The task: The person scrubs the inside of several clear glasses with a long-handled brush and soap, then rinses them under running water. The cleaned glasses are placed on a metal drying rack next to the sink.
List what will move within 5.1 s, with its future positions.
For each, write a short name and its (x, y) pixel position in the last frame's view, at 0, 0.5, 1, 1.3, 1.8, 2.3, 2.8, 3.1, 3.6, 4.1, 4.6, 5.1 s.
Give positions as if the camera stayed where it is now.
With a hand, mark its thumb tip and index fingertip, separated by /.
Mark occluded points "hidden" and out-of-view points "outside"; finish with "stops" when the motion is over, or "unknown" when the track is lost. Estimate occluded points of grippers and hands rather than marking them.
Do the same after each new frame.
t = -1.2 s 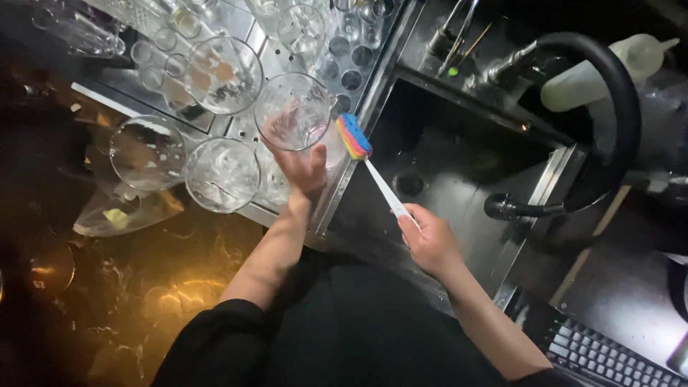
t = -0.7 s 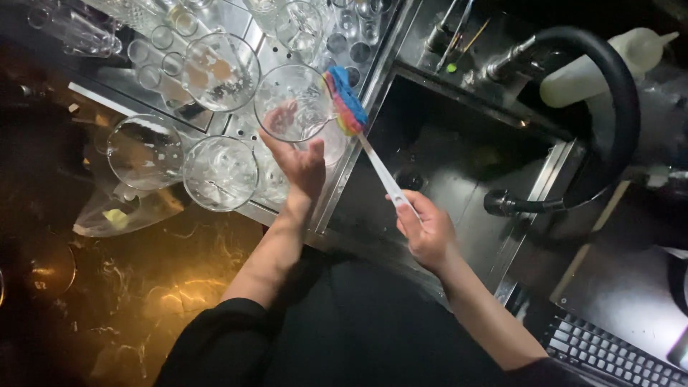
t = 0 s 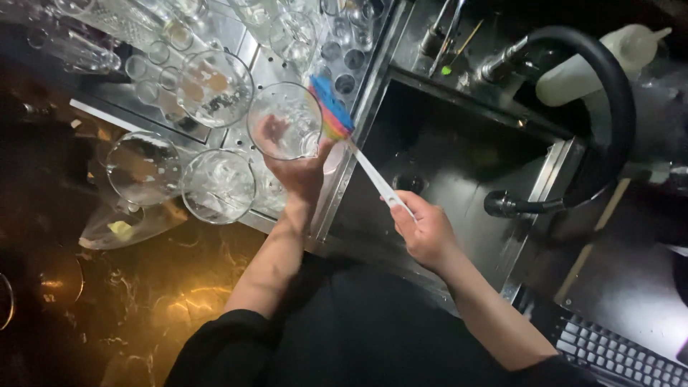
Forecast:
long-handled rainbow sponge brush: (351, 144) (361, 150) (358, 149) (358, 146) (365, 139) (360, 140) (362, 138) (360, 143) (361, 143) (367, 140) (367, 145) (360, 146)
tall clear glass: (288, 125) (291, 118) (285, 127) (288, 124) (292, 116) (287, 123) (288, 119) (283, 126) (287, 125) (293, 115) (280, 112) (279, 112)
left hand: (336, 135)/(272, 116) (337, 128)/(276, 116) (333, 136)/(268, 120) (338, 137)/(273, 122) (342, 128)/(285, 113) (335, 135)/(281, 112) (334, 136)/(281, 119) (335, 136)/(280, 115) (342, 147)/(295, 133) (344, 141)/(295, 135) (335, 144)/(281, 145) (318, 210)/(296, 208)
right hand: (396, 205)/(384, 201) (401, 200)/(394, 195) (402, 201)/(392, 196) (403, 199)/(393, 193) (414, 190)/(404, 184) (409, 188)/(402, 179) (413, 189)/(405, 179) (410, 190)/(401, 181) (411, 191)/(402, 183) (414, 189)/(406, 181) (414, 191)/(405, 185) (406, 192)/(399, 184)

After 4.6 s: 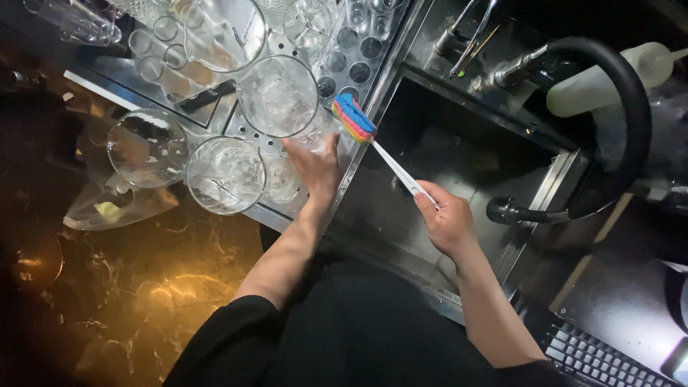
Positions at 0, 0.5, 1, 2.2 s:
long-handled rainbow sponge brush: (375, 144) (368, 144) (369, 146) (360, 145)
tall clear glass: (234, 176) (234, 176) (241, 170) (199, 83)
tall clear glass with foam spots: (152, 149) (152, 149) (152, 149) (185, 159)
left hand: (339, 141)/(284, 138) (320, 207)/(297, 203) (303, 175)/(236, 169) (264, 170)/(212, 169)
right hand: (420, 193)/(411, 186) (412, 193)/(404, 185) (410, 195)/(402, 187) (397, 196)/(392, 186)

